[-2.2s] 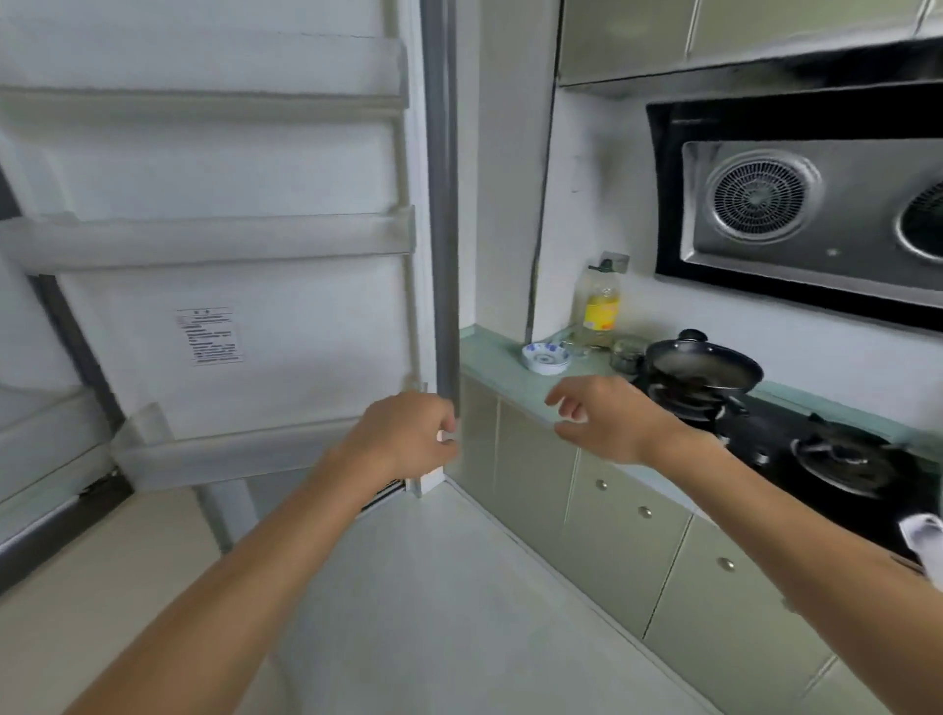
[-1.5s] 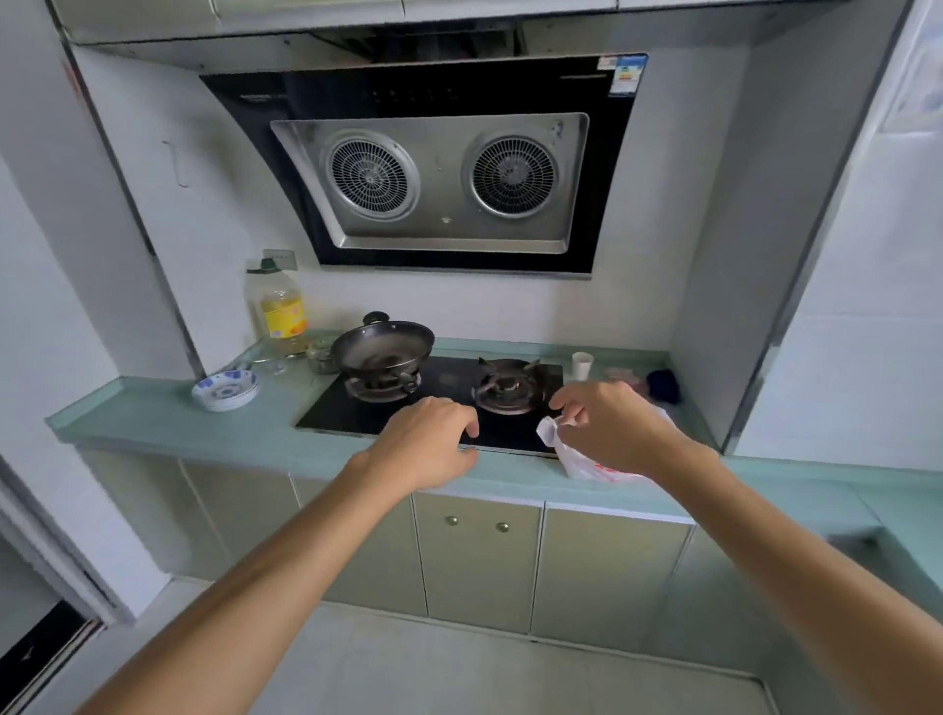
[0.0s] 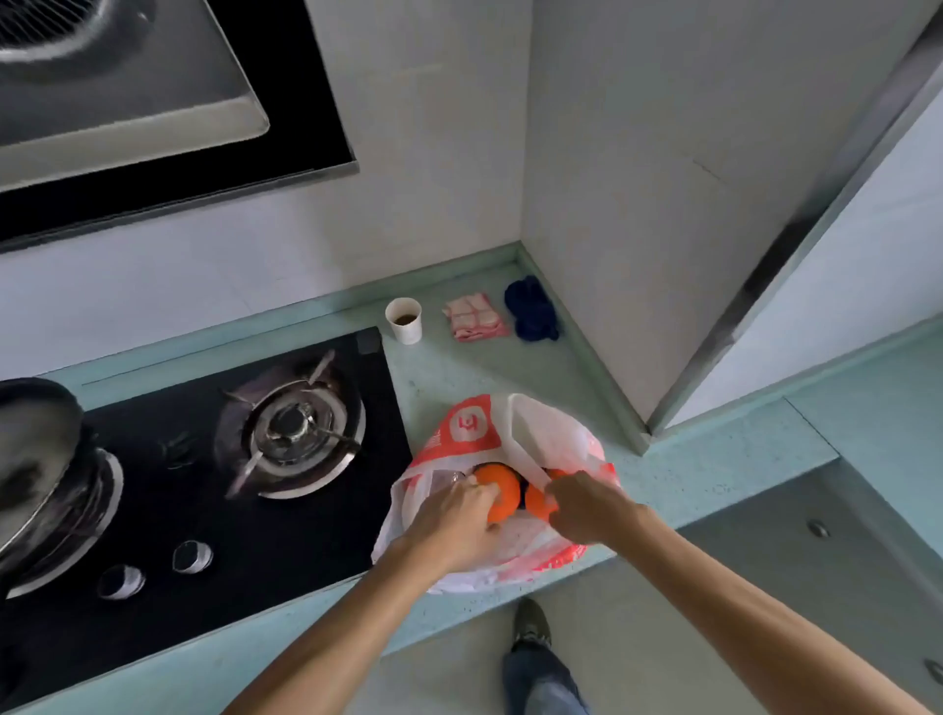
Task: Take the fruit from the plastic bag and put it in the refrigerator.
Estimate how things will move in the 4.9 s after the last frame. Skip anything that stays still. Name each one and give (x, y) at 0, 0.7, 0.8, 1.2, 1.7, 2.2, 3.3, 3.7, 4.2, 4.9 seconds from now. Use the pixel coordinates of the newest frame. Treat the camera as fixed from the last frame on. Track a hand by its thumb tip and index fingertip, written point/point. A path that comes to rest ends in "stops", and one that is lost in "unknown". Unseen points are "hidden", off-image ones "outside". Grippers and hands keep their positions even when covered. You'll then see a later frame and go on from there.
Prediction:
large orange: (497, 491) (497, 490) (494, 478) (487, 443) (745, 681) hidden hidden hidden hidden hidden
small orange: (544, 497) (542, 483) (543, 465) (595, 485) outside hidden hidden hidden hidden hidden
left hand: (503, 523)/(485, 512) (501, 528)/(490, 469) (505, 518)/(488, 456) (508, 483)/(502, 416) outside/(765, 587) unknown
right hand: (562, 505)/(558, 506) (550, 508)/(560, 469) (544, 496)/(565, 455) (562, 525)/(614, 445) outside unknown

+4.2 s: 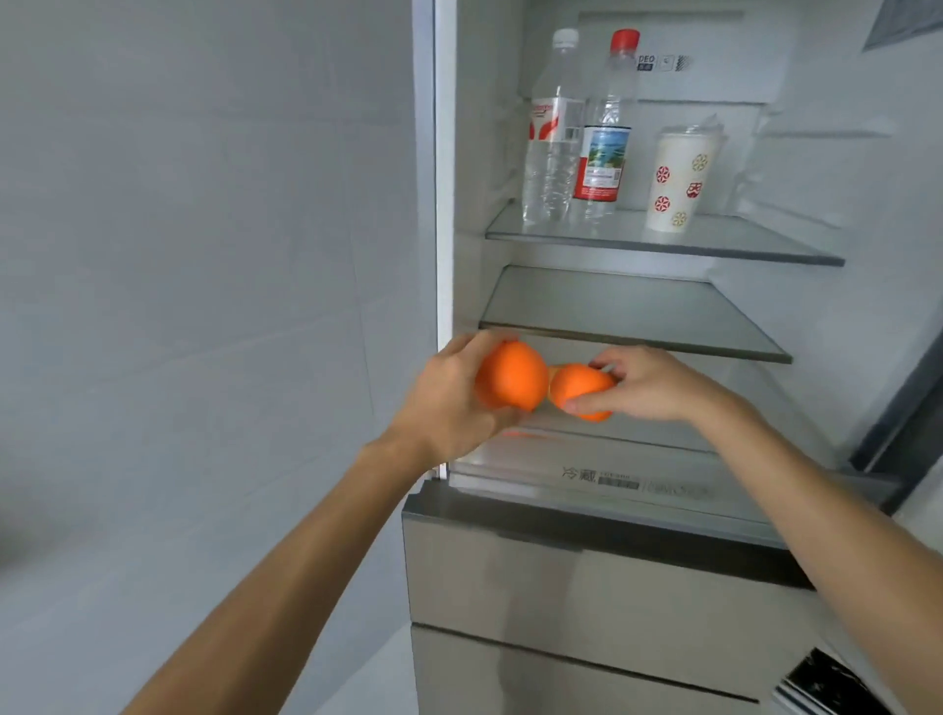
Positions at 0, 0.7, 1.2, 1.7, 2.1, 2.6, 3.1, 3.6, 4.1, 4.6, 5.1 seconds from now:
large orange: (511, 376) (524, 405) (517, 399) (479, 352) (479, 352) hidden hidden hidden hidden hidden hidden
small orange: (584, 391) (561, 398) (561, 392) (487, 368) (487, 368) hidden hidden hidden hidden hidden hidden
left hand: (526, 416)/(518, 336) (509, 434)/(525, 379) (522, 411)/(535, 377) (550, 396)/(560, 390) (709, 503)/(731, 489) unknown
right hand: (566, 408)/(586, 370) (555, 428)/(563, 384) (566, 393)/(578, 376) (612, 400)/(623, 387) (795, 535)/(825, 520) unknown

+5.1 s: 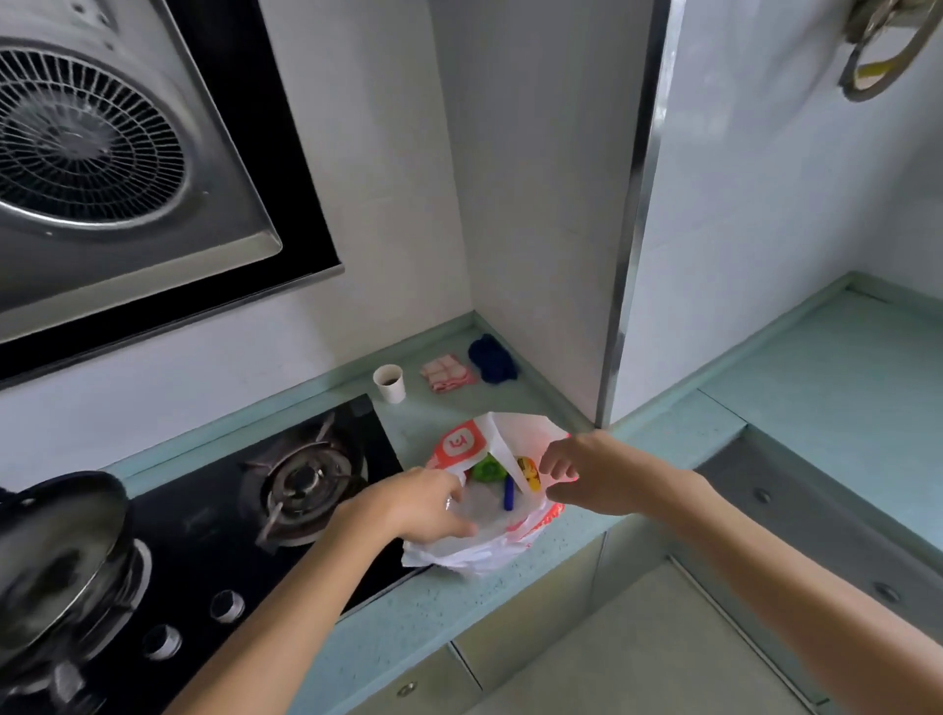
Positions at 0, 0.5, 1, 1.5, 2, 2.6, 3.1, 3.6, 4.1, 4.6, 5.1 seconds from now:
orange: hidden hidden (522, 415) (522, 415) (530, 437) (548, 417) (798, 705) hidden hidden hidden hidden
green bell pepper: (488, 469) (488, 469) (488, 469) (488, 454) (493, 459) (513, 433) (649, 568) hidden hidden hidden hidden
white and red plastic bag: (486, 494) (486, 494) (484, 473) (487, 476) (484, 471) (484, 471) (484, 471) hidden hidden hidden hidden
left hand: (477, 524)/(467, 498) (486, 460)/(486, 458) (487, 422)/(486, 402) (491, 445)/(490, 423) (488, 470)/(497, 430) (511, 436)/(522, 413) (649, 596)/(688, 529) unknown
right hand: (549, 488)/(540, 474) (533, 488)/(522, 479) (540, 413)/(532, 377) (547, 417)/(554, 431) (531, 473)/(550, 433) (543, 453)/(578, 394) (750, 709)/(850, 662) unknown

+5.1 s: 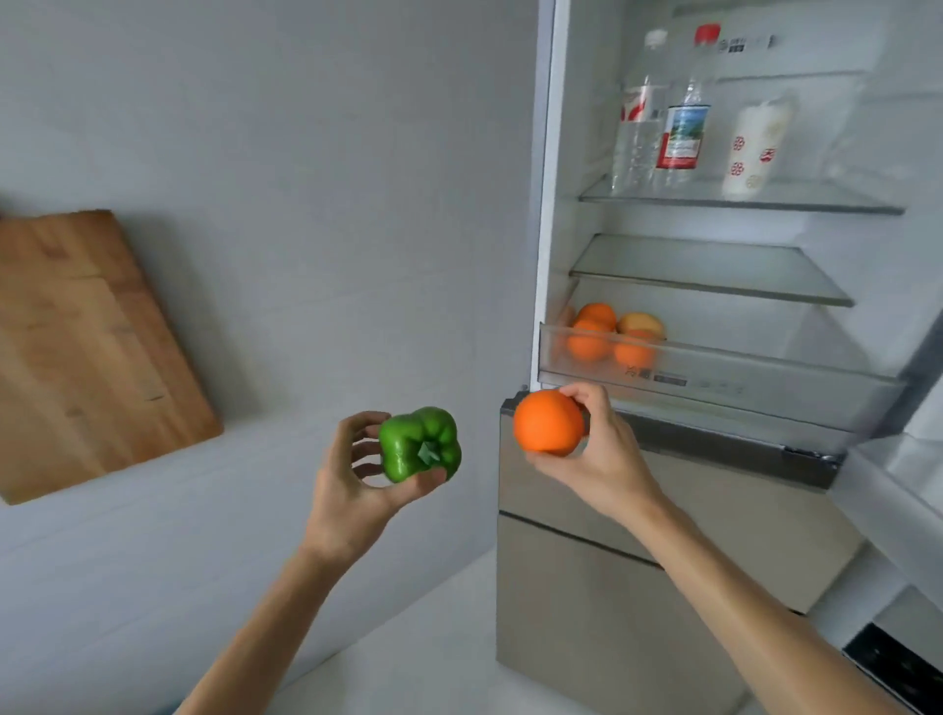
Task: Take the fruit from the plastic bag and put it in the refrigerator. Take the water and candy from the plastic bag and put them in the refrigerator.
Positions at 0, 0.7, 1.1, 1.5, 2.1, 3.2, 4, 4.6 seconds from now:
orange: (548, 423) (674, 297) (643, 342) (629, 350) (632, 333) hidden hidden hidden
green bell pepper: (420, 447) (604, 287) (603, 323) (591, 349) (587, 348) (587, 348) hidden hidden
left hand: (440, 482)/(397, 423) (598, 319)/(608, 272) (590, 350)/(607, 312) (579, 362)/(597, 336) (622, 308)/(619, 302) (933, 526)/outside unknown
right hand: (529, 461)/(559, 397) (656, 319)/(677, 279) (636, 355)/(647, 347) (624, 368)/(628, 341) (672, 326)/(674, 309) outside unknown

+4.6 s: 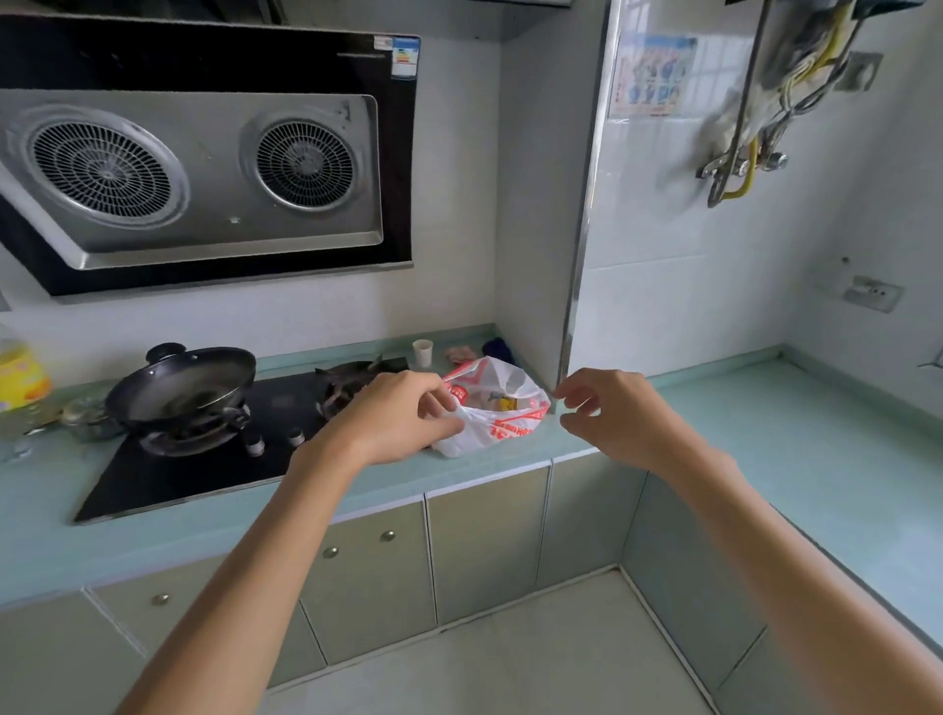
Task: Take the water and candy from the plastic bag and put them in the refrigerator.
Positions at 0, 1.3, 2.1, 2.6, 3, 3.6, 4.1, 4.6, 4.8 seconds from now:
red-capped water bottle: hidden (463, 362) (456, 398) (470, 370) (460, 399) (467, 348) (463, 372) (462, 380) (460, 382)
left hand: (466, 423)/(456, 414) (475, 372)/(475, 380) (457, 410)/(445, 397) (468, 372)/(463, 356) (452, 389)/(452, 385) (460, 361)/(455, 367) (473, 376)/(465, 371) (472, 388)/(463, 376) (471, 391)/(462, 380)
right hand: (569, 416)/(555, 396) (502, 379)/(495, 378) (519, 398)/(514, 388) (495, 384)/(483, 373) (469, 409)/(453, 393) (469, 352)/(464, 350) (516, 397)/(504, 404) (487, 410)/(496, 393) (493, 411)/(495, 413)

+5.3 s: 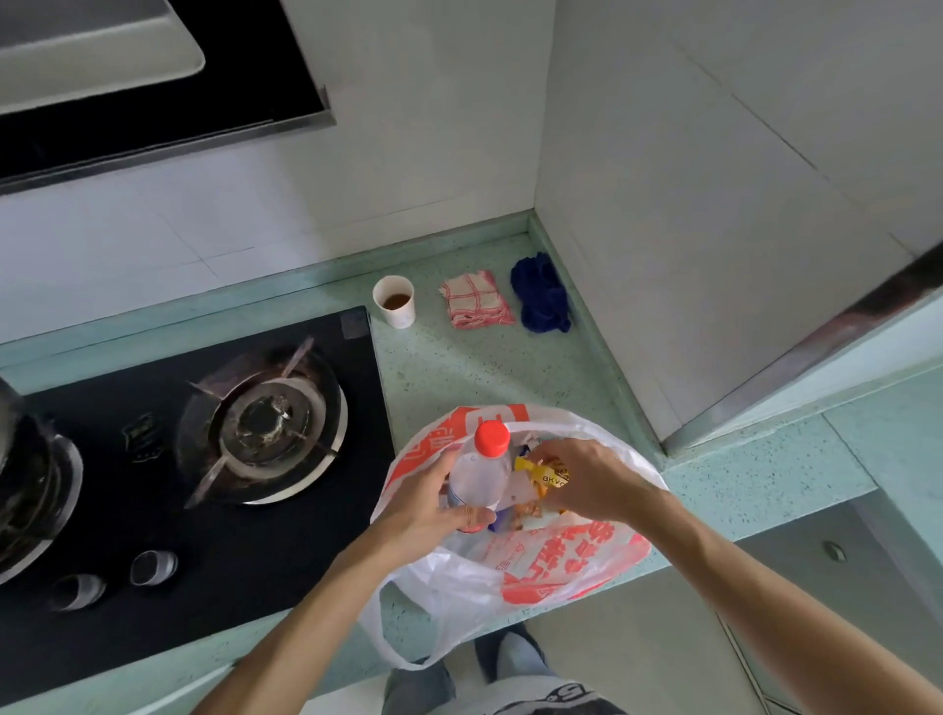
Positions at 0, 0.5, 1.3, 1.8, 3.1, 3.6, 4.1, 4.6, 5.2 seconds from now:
red-capped water bottle: (480, 478) (523, 481) hidden hidden hidden hidden hidden hidden hidden
yellow wrapped candy: (542, 473) (665, 517) hidden hidden hidden hidden hidden hidden hidden
left hand: (500, 516)/(482, 445) (531, 531)/(537, 454) unknown
right hand: (542, 492)/(531, 458) (632, 520)/(629, 506) unknown

